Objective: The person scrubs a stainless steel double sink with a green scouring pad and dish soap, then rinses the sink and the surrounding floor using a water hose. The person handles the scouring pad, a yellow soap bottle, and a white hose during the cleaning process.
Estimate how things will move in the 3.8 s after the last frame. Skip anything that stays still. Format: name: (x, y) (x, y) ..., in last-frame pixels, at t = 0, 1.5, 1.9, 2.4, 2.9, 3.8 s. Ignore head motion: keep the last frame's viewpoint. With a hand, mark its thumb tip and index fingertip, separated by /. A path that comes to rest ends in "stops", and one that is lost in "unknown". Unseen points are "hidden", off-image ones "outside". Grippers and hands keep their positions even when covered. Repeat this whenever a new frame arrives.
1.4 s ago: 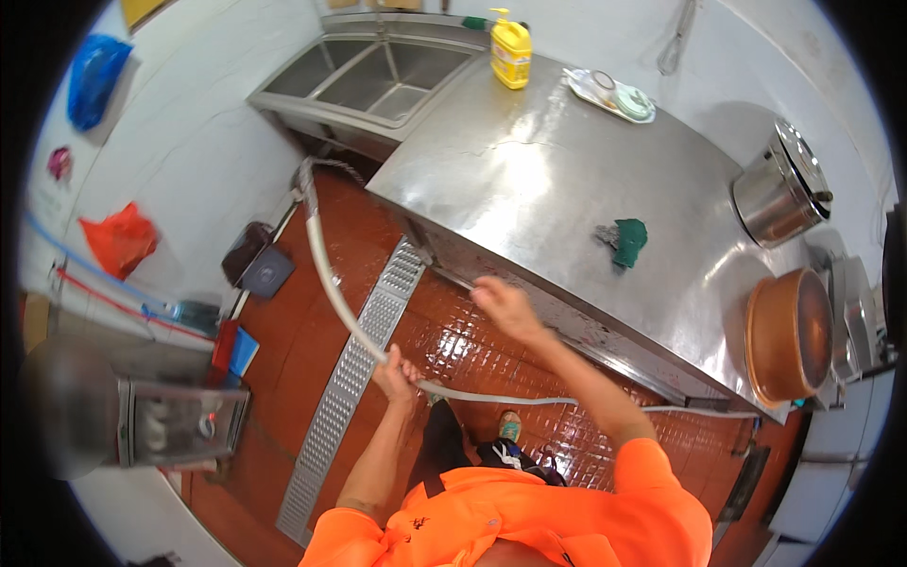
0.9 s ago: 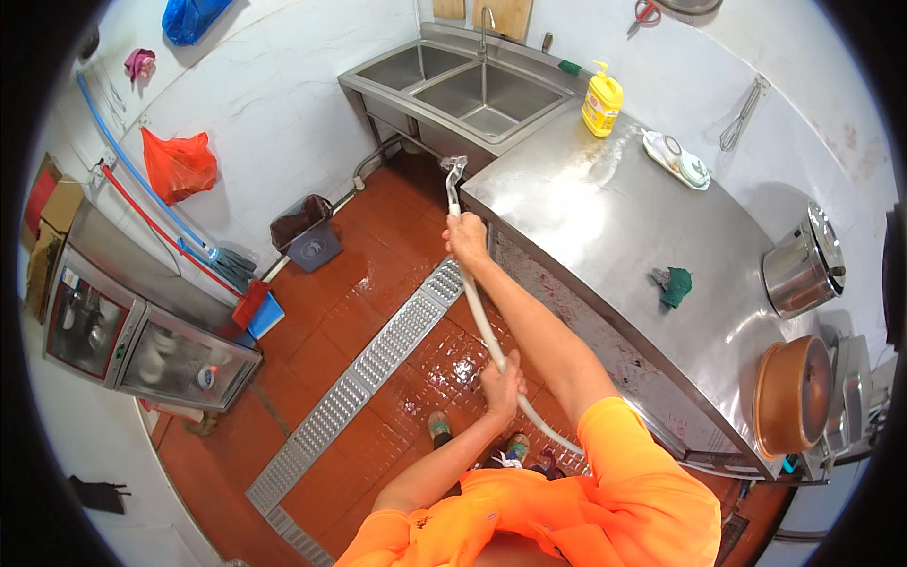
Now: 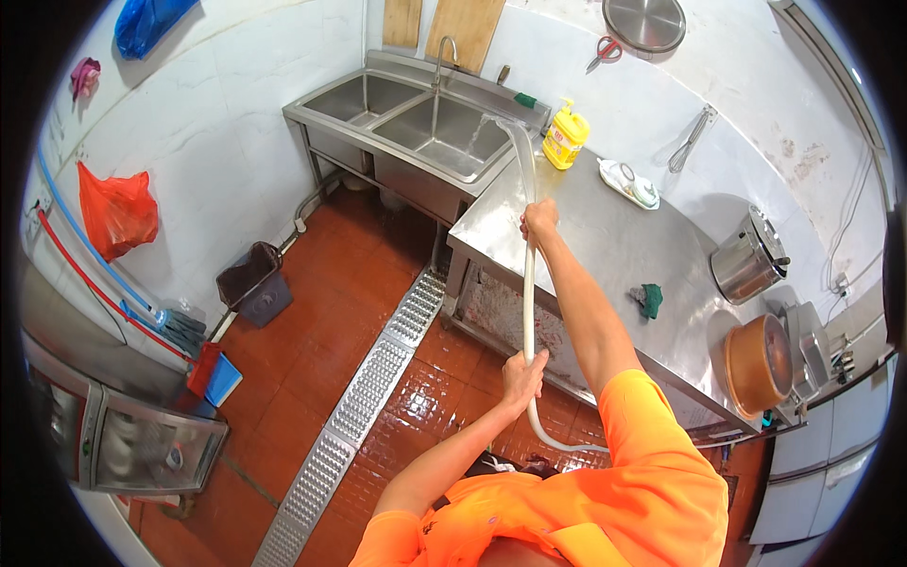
white water hose: (529, 319) (543, 268) (562, 265) (579, 267) (543, 285) (534, 276)
left hand: (546, 352)/(539, 365) (559, 287)/(553, 303) (575, 285)/(570, 301) (592, 290)/(588, 304) (568, 312)/(567, 327) (559, 300)/(560, 313)
right hand: (530, 209)/(527, 215) (563, 160)/(560, 161) (589, 167)/(586, 167) (591, 164)/(588, 166) (513, 189)/(512, 192) (492, 178)/(489, 183)

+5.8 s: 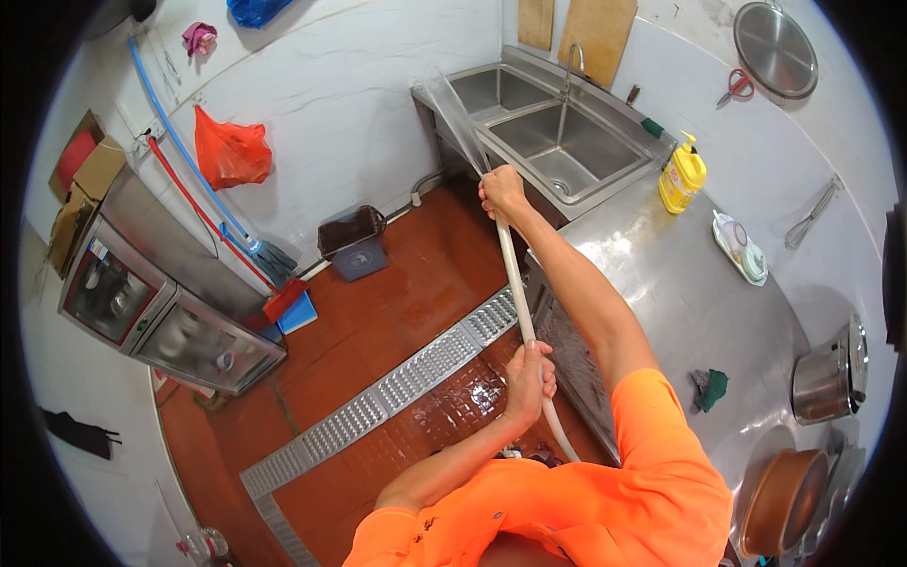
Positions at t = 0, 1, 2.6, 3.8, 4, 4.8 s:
white water hose: (522, 309) (492, 340) (558, 357) (577, 348) (569, 339) (550, 329)
left hand: (531, 345)/(547, 354) (497, 359)/(515, 370) unknown
right hand: (488, 185)/(484, 194) (438, 236)/(439, 233) (550, 241)/(544, 248) (621, 238)/(618, 240) (610, 227)/(606, 233) (567, 210)/(561, 215)

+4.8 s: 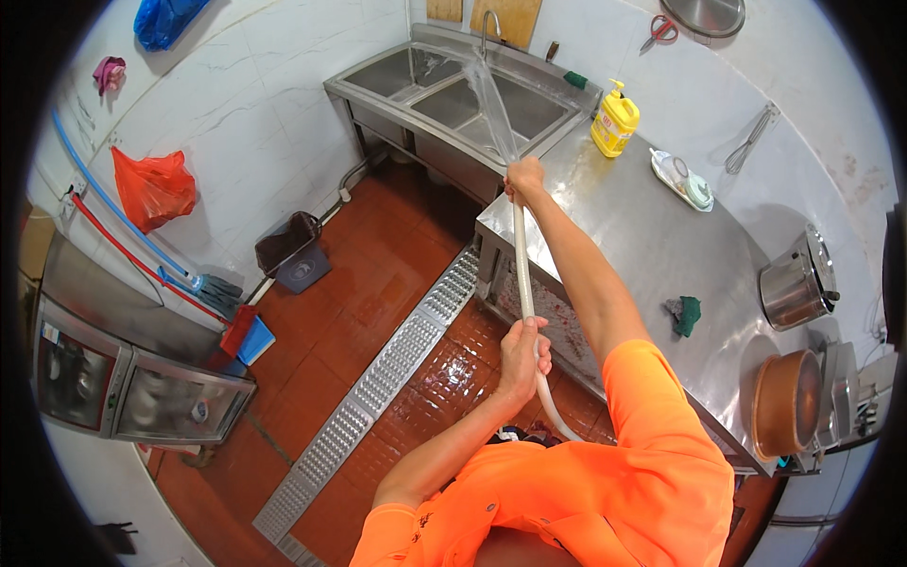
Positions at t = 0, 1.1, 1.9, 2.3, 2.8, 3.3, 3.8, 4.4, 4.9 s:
white water hose: (524, 291) (505, 289) (518, 289) (525, 294) (576, 281) (589, 286) (565, 281) (570, 267) (560, 267)
right hand: (513, 170)/(509, 176) (460, 169)/(459, 178) (501, 168)/(497, 175) (494, 181)/(491, 190) (557, 166)/(557, 172) (563, 184)/(566, 188) (522, 172)/(524, 179) (556, 151)/(557, 150) (556, 153)/(559, 152)

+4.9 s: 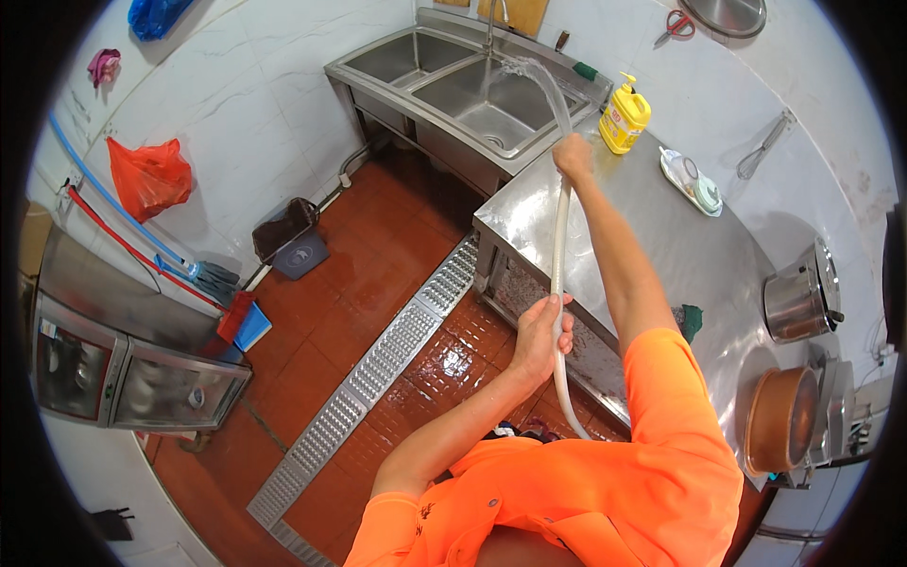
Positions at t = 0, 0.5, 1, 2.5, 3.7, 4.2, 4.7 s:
white water hose: (557, 272) (563, 293) (591, 354) (538, 529) outside outside outside
left hand: (553, 298)/(570, 302) (571, 319)/(583, 321) (596, 383)/(603, 386) (460, 448)/(465, 443) (552, 543)/(549, 543) (598, 561)/(595, 560) (674, 549)/(669, 549)
right hand: (559, 149)/(562, 147) (549, 167)/(552, 174) (577, 250)/(575, 257) (515, 488)/(520, 491) (647, 556)/(639, 559) (689, 561)/(680, 565) outside

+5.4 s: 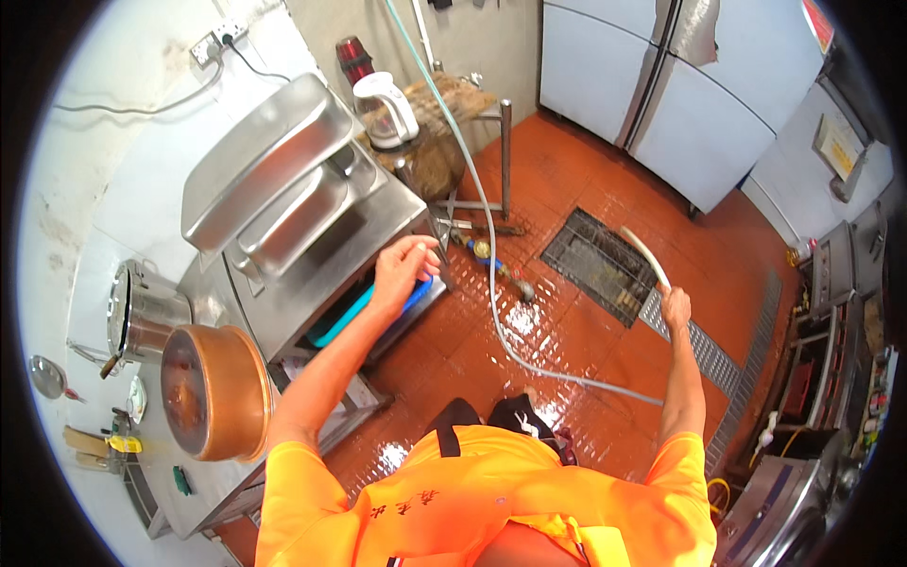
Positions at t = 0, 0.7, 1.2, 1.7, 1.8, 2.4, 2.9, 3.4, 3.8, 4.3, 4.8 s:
white water hose: (567, 377) (496, 307) (510, 294) (515, 244) (520, 235) (562, 240) (478, 169) (481, 214) (504, 247) (451, 476) hidden
left hand: (423, 246)/(435, 245) outside outside (482, 25)/(490, 20) (535, 118)/(544, 110) (572, 128)/(574, 126) (533, 78)/(533, 77) (511, 116)/(510, 117) (503, 107)/(502, 105) (625, 368)/(621, 369) (636, 485)/(634, 482)
right hand: (665, 286)/(669, 296) (636, 256)/(642, 270) (622, 227)/(628, 247) (627, 148)/(621, 151) (633, 133)/(628, 135) (616, 124)/(609, 129) (572, 374)/(567, 372) (520, 410)/(513, 411) (536, 421)/(530, 418) (499, 527)/(497, 521) (420, 503)/(427, 498)

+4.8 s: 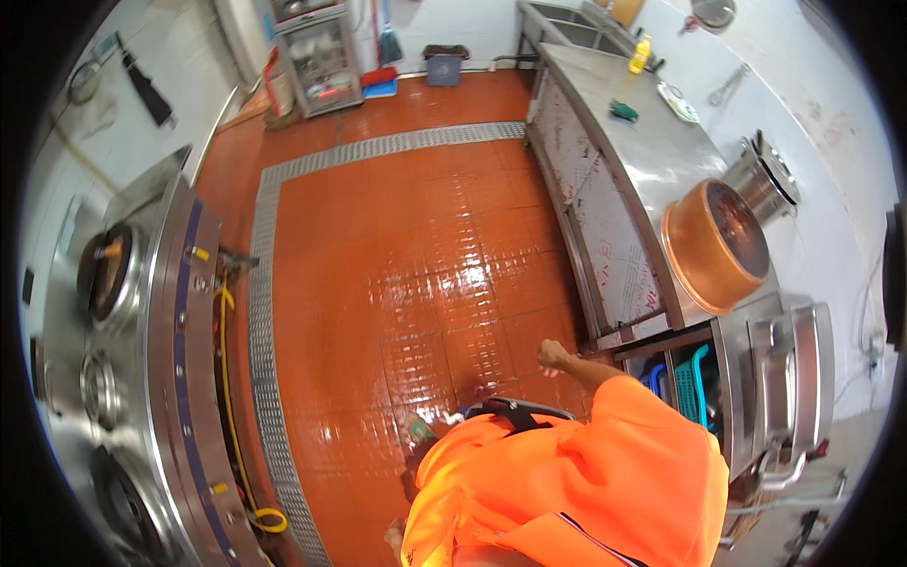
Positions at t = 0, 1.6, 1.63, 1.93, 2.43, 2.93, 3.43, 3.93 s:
crumpled green cleaning cloth: (622, 111) (622, 111) (622, 111) (629, 118) (599, 76) (599, 76) (599, 76) hidden
left hand: (390, 514)/(398, 517) (401, 111)/(402, 114) (402, 109)/(403, 112) (397, 111)/(399, 114) (426, 80)/(427, 83) (411, 72)/(413, 75) (402, 69)/(402, 73) (421, 59)/(420, 64)
right hand: (540, 360)/(539, 368) (627, 131)/(636, 139) (629, 130)/(640, 139) (633, 134)/(646, 137) (617, 100)/(627, 97) (542, 55)/(542, 53) (499, 58)/(500, 61) (468, 65)/(471, 70)

